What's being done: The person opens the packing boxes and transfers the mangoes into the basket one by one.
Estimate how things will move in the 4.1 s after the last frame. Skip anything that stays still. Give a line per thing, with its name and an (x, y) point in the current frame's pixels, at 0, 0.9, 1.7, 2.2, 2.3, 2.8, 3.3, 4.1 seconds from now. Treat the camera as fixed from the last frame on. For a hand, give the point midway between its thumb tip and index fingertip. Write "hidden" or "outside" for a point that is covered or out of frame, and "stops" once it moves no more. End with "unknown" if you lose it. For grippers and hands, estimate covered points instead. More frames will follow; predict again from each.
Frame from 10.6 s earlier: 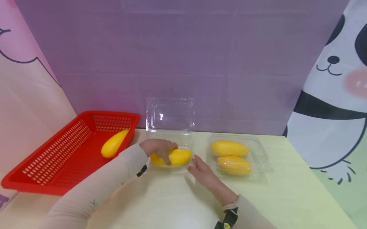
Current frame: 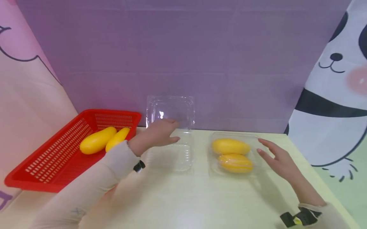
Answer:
left hand: (182, 134) (206, 149) (220, 158) (225, 160) stops
right hand: (259, 144) (268, 159) (267, 161) stops

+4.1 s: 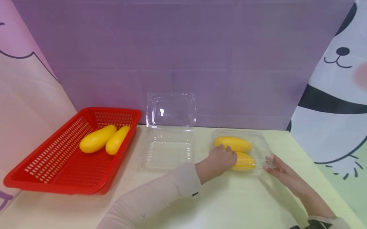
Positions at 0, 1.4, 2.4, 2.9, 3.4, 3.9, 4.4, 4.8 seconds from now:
left hand: (230, 157) (230, 163) (230, 160) (229, 157) (234, 159) (252, 162) (261, 162) (261, 161)

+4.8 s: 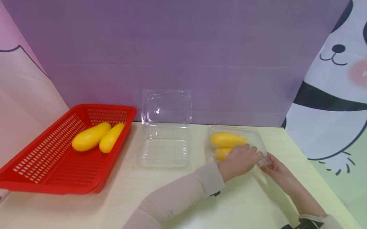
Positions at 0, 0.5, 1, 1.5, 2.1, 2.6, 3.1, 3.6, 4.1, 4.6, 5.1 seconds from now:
clear plastic clamshell box: (236, 147) (236, 147) (237, 147) (236, 147) (236, 148) (236, 147) (235, 143) (235, 140) (235, 137) (234, 135) (233, 134)
left hand: (257, 158) (258, 156) (261, 153) (252, 156) (236, 151) (234, 133) (228, 117) (220, 106) (215, 104) (209, 112) (206, 120)

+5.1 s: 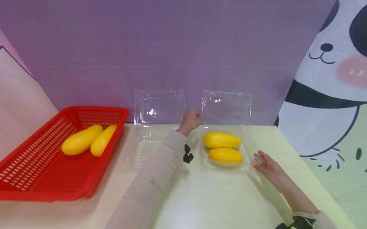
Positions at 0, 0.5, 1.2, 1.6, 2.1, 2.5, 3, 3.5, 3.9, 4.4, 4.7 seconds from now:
yellow mango: (222, 141) (222, 141) (222, 141) (224, 141) (225, 142) (224, 142) (227, 138) (226, 131) (219, 126) (204, 123) hidden
left hand: (200, 120) (205, 118) (222, 132) (222, 138) (225, 140) (226, 140) (227, 136) (222, 132) (215, 127) (199, 123) unknown

